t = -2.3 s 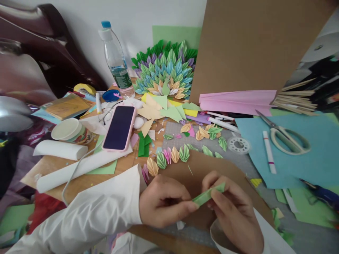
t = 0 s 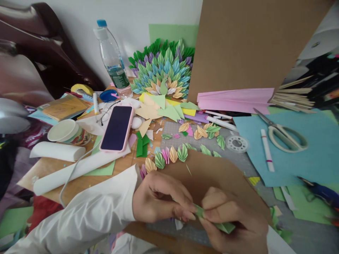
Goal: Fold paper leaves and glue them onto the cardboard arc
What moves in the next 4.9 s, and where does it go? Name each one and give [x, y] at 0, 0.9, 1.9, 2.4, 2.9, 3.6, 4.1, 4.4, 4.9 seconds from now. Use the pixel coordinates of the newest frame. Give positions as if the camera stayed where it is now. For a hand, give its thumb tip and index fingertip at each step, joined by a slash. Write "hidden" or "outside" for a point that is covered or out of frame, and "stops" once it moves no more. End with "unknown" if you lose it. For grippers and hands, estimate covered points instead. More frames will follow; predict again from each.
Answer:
light green folded paper: [200, 212] [198, 210] [197, 207] [204, 208] [204, 212] [198, 208] [193, 209] [200, 201] [200, 210]
left hand: [194, 218]/[199, 220] [193, 222]/[197, 220] [197, 218]/[204, 212] [195, 213]/[203, 208] [194, 215]/[204, 206] [196, 217]/[202, 215] [195, 197]/[184, 243] [197, 196]/[186, 225] [199, 208]/[185, 250]
right hand: [199, 210]/[208, 224] [202, 210]/[223, 234] [203, 209]/[214, 230] [196, 207]/[206, 206] [195, 212]/[209, 219] [201, 215]/[210, 226] [200, 211]/[193, 213] [203, 205]/[205, 197] [201, 205]/[212, 231]

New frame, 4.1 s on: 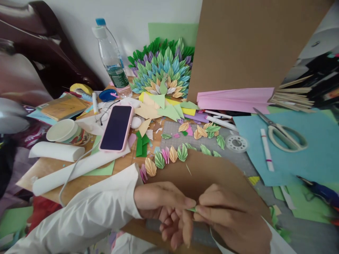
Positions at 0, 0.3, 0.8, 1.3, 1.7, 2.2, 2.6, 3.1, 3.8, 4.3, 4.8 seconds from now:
light green folded paper: [193, 210] [200, 201] [199, 210] [196, 208] [199, 211] [200, 213] [203, 211] [189, 220] [193, 185] [195, 189] [198, 190]
left hand: [194, 197]/[184, 244] [197, 196]/[185, 226] [198, 209]/[185, 250] [199, 212]/[182, 239] [200, 214]/[183, 246] [200, 222]/[175, 246] [194, 206]/[180, 251] [194, 210]/[191, 249] [189, 199]/[188, 200] [189, 198]/[191, 206] [189, 199]/[190, 206]
right hand: [199, 211]/[192, 214] [203, 205]/[205, 197] [201, 205]/[212, 232] [194, 202]/[205, 226] [202, 202]/[214, 228] [204, 203]/[215, 231] [219, 201]/[220, 230] [210, 208]/[212, 235] [195, 200]/[192, 193] [196, 192]/[197, 195] [195, 196]/[193, 200]

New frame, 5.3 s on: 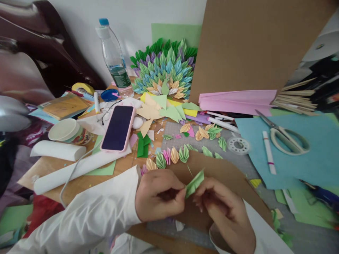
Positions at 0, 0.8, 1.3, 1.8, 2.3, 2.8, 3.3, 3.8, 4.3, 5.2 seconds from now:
light green folded paper: [194, 184] [198, 186] [189, 171] [186, 188] [183, 191] [181, 197] [178, 185] [181, 188] [182, 189] [185, 183]
left hand: [188, 192]/[188, 198] [188, 191]/[192, 196] [188, 179]/[186, 177] [191, 192]/[188, 194] [188, 199]/[187, 197] [188, 205]/[188, 203] [185, 193]/[184, 191] [188, 195]/[194, 192] [191, 196]/[198, 195] [193, 184]/[195, 185]
right hand: [201, 195]/[197, 201] [202, 191]/[198, 194] [198, 178]/[198, 178] [195, 190]/[197, 198] [192, 197]/[195, 202] [192, 201]/[198, 210] [194, 200]/[188, 200] [193, 197]/[192, 193] [196, 193]/[197, 199] [197, 188]/[198, 192]

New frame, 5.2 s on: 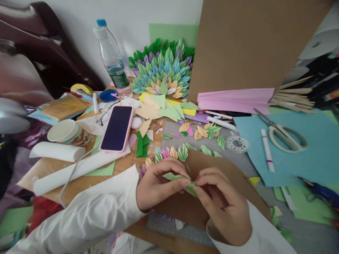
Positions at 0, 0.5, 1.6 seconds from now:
light green folded paper: [183, 182] [199, 172] [187, 167]
left hand: [191, 183]/[194, 183] [201, 245]/[207, 190] [190, 171]/[190, 166]
right hand: [195, 186]/[196, 190] [210, 171]/[207, 169] [200, 168]/[195, 170]

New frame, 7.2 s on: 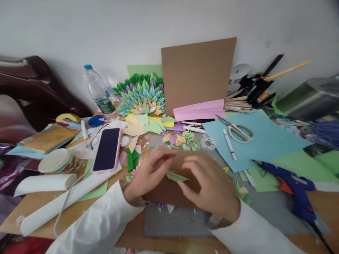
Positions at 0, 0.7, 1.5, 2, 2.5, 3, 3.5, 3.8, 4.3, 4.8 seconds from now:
light green folded paper: [177, 177] [174, 184] [179, 180] [175, 180] [178, 180] [178, 181] [178, 178] [180, 174] [178, 185] [177, 188]
left hand: [170, 158]/[178, 152] [175, 184]/[176, 184] [176, 177]/[182, 193] [178, 183]/[179, 189] [181, 193]/[182, 193] [178, 186]/[181, 198] [176, 179]/[176, 191] [179, 189]/[178, 168] [178, 186]/[179, 188] [178, 187]/[178, 192]
right hand: [179, 181]/[180, 174] [181, 186]/[180, 185] [190, 181]/[187, 183] [183, 184]/[178, 188] [187, 181]/[184, 184] [184, 181]/[190, 177] [187, 179]/[182, 181] [188, 177]/[186, 177] [182, 185]/[179, 184] [185, 188]/[180, 193]

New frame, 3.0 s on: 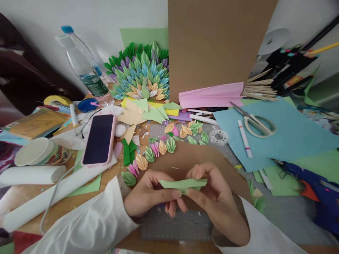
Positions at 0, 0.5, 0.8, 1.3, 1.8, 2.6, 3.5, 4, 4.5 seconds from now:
light green folded paper: [183, 185] [183, 181] [186, 178] [182, 188] [180, 193] [189, 189] [184, 197] [192, 206] [188, 196]
left hand: [182, 192]/[185, 206] [180, 183]/[179, 196] [184, 195]/[183, 167] [182, 190]/[183, 192] [183, 191]/[182, 197] [182, 190]/[185, 192] [187, 210]/[188, 193] [184, 207]/[191, 205] [178, 195]/[185, 196]
right hand: [191, 187]/[198, 182] [195, 184]/[189, 187] [197, 182]/[195, 183] [187, 188]/[184, 187] [190, 193]/[185, 200] [189, 193]/[184, 186] [196, 192]/[184, 192] [189, 204]/[185, 208] [188, 200]/[190, 193]

